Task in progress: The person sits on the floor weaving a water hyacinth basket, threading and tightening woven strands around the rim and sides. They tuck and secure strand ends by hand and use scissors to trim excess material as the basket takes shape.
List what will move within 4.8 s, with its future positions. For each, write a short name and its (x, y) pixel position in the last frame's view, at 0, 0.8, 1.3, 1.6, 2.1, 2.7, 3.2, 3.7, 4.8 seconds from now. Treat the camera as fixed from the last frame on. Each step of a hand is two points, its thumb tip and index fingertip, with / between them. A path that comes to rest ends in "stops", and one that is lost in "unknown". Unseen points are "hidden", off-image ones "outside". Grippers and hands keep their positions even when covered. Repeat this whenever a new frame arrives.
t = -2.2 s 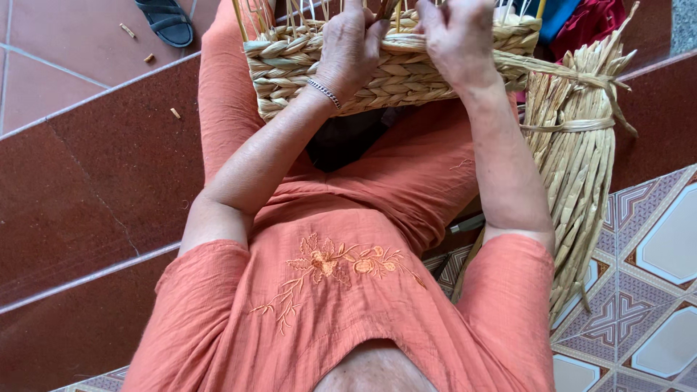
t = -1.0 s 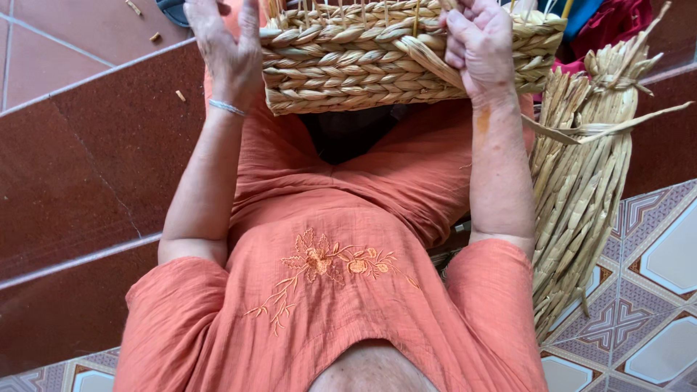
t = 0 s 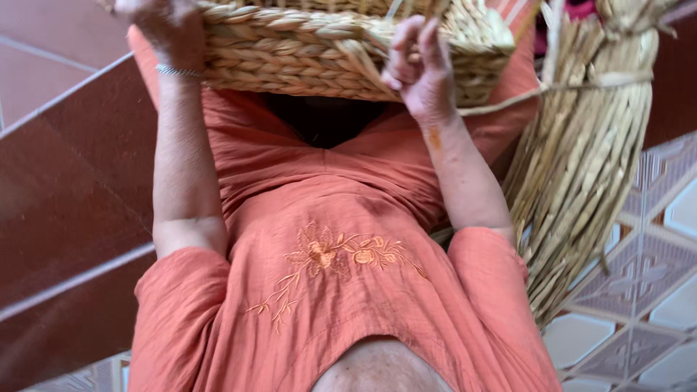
woven water hyacinth basket: (346, 49) (298, 52) (294, 42) (299, 43) (359, 63) (363, 50) (359, 45) (358, 38) (356, 36)
dried water hyacinth strand: (512, 100) (442, 146) (442, 146) (442, 146) (442, 146) (424, 104) (393, 142) (416, 130) (597, 81)
dried water hyacinth strand: hidden hidden hidden (543, 177) (434, 115) (529, 110) (502, 97) (494, 76) (499, 106)
left hand: outside outside outside outside (362, 114)/(371, 82) (352, 57)/(376, 36) (354, 59)/(360, 50) (368, 21)/outside outside
right hand: (438, 27)/(401, 47) (488, 168)/(497, 176) (528, 145)/(528, 148) (532, 202)/(542, 188) (445, 121)/(462, 114) (448, 53)/(457, 53) (403, 33)/(410, 32) (406, 83)/(419, 58) outside

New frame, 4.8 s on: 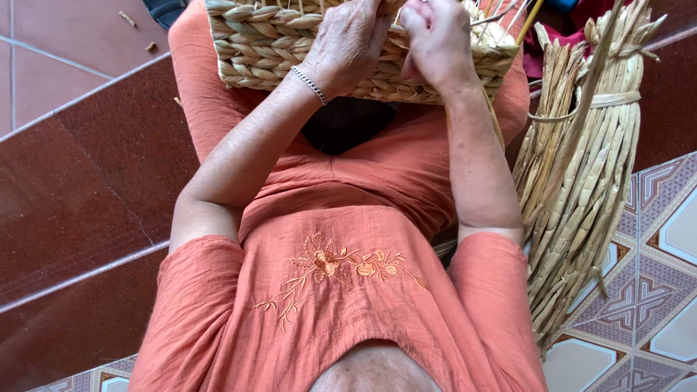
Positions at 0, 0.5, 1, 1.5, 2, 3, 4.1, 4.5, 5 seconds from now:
dried water hyacinth strand: (583, 98) (592, 118) (604, 129) (608, 111) (564, 162) (507, 100) (507, 100) (520, 155) (503, 149)
dried water hyacinth strand: (492, 120) (489, 127) (413, 57) (446, 95) (460, 111) (416, 69) (542, 95) (528, 55) (532, 65)
left hand: (388, 17)/(384, 3) (387, 29)/(390, 14) (387, 38)/(383, 34) (386, 18)/(381, 20) (386, 18)/(383, 8) (417, 19)/(408, 19) (415, 34)/(413, 20) (410, 31)/(405, 17) (411, 28)/(400, 11)
right hand: (407, 7)/(406, 11) (394, 44)/(394, 38) (420, 16)/(428, 5) (431, 39)/(439, 45) (458, 58)/(464, 62) (420, 77)/(426, 61) unknown

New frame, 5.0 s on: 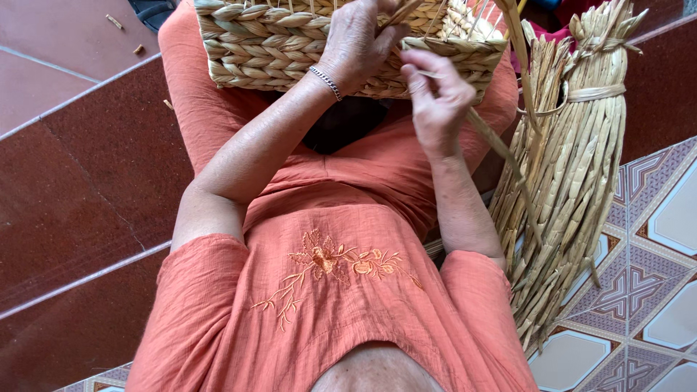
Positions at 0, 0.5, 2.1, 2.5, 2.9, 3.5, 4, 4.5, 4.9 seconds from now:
dried water hyacinth strand: (495, 144) (507, 176) (419, 68) (437, 43) (432, 39) hidden hidden (555, 27) (540, 58)
dried water hyacinth strand: (521, 60) (510, 79) (526, 111) (523, 113) (521, 115) (517, 119) (506, 123) (435, 70) (426, 76)
left hand: (402, 26)/(390, 9) (395, 41)/(395, 30) (405, 26)/(390, 33) (405, 18)/(393, 30) (387, 13)/(379, 17) (413, 25)/(411, 14) (417, 27)/(407, 12) (419, 49)/(421, 42) (407, 48)/(409, 40)
right hand: (412, 57)/(412, 47) (389, 42)/(394, 18) (441, 67)/(466, 66) (464, 49)/(468, 48) (465, 41)/(477, 43) (434, 28)/(437, 19) (424, 47)/(421, 50) (448, 31)/(464, 10) (431, 39)/(458, 47)

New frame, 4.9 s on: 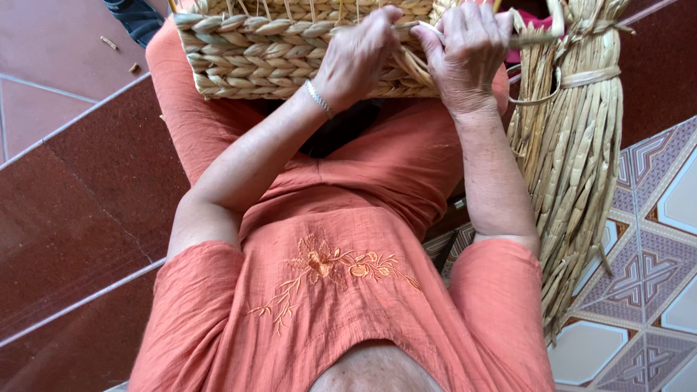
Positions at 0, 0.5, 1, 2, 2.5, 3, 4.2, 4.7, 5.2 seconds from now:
woven water hyacinth basket: (332, 52) (328, 52) (325, 54) (331, 52) (326, 57) (327, 57) hidden hidden (313, 59)
dried water hyacinth strand: (528, 39) (463, 47) (493, 60) (507, 52) (496, 97) (492, 92) (447, 71) (459, 83) (487, 89)
dried water hyacinth strand: (414, 68) (440, 72) (429, 69) (516, 40) (479, 62) (504, 73) (448, 49) (473, 57) (504, 67)
left hand: (391, 41)/(392, 32) (398, 7)/(388, 10) (389, 44)/(410, 19) (408, 30)/(401, 18) (408, 19)/(399, 20) (411, 50)/(409, 37) unknown
right hand: (416, 29)/(444, 36) (457, 48)/(486, 59) (437, 76)/(441, 69) (443, 0)/(441, 12) (445, 47)/(436, 53) (414, 41)/(418, 38) (483, 55)/(497, 72) (499, 74)/(512, 72) (530, 114)/(542, 110)

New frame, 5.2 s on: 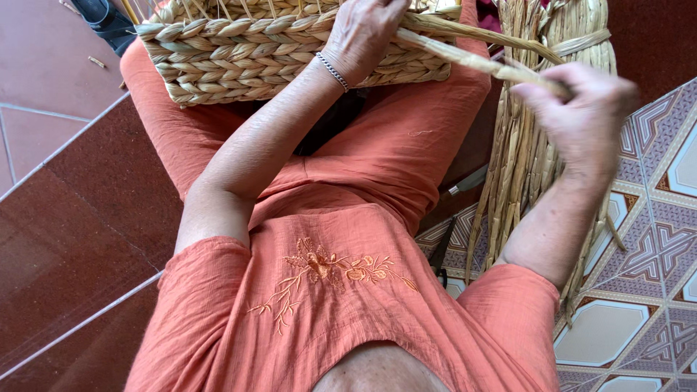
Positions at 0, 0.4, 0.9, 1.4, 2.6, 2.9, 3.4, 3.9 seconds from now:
woven water hyacinth basket: (296, 52) (296, 48) (306, 47) (300, 50) (316, 49) (310, 58) (325, 52) (279, 78)
dried water hyacinth strand: (479, 63) (494, 34) outside (534, 51) (506, 34) (525, 31) (583, 51) (433, 88)
dried water hyacinth strand: (495, 38) (490, 36) (544, 53) (532, 92) (502, 81) stops
left hand: (389, 14)/outside (402, 3)/outside outside (408, 21)/(414, 8) (408, 13)/(403, 11) (187, 47)/(160, 34) (162, 24)/(170, 35) (124, 21)/(124, 24)
right hand: (528, 86)/(541, 79) (541, 7)/outside outside (425, 16)/(426, 10) (579, 61)/(592, 69) (566, 57)/(589, 27) (459, 18)/(465, 25) (477, 91)/(483, 99)

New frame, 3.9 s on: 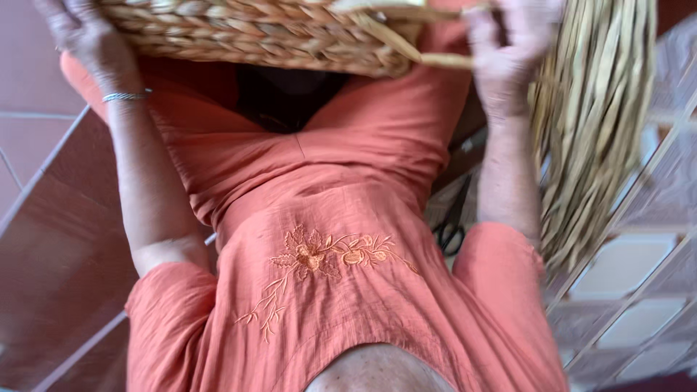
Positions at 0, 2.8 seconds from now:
woven water hyacinth basket: (261, 30) (308, 26)
black-handled scissors: (452, 223) (357, 55)
dried water hyacinth strand: (441, 13) outside
left hand: outside (170, 42)/(151, 31)
right hand: (495, 8)/(502, 16) (410, 99)/(437, 34)

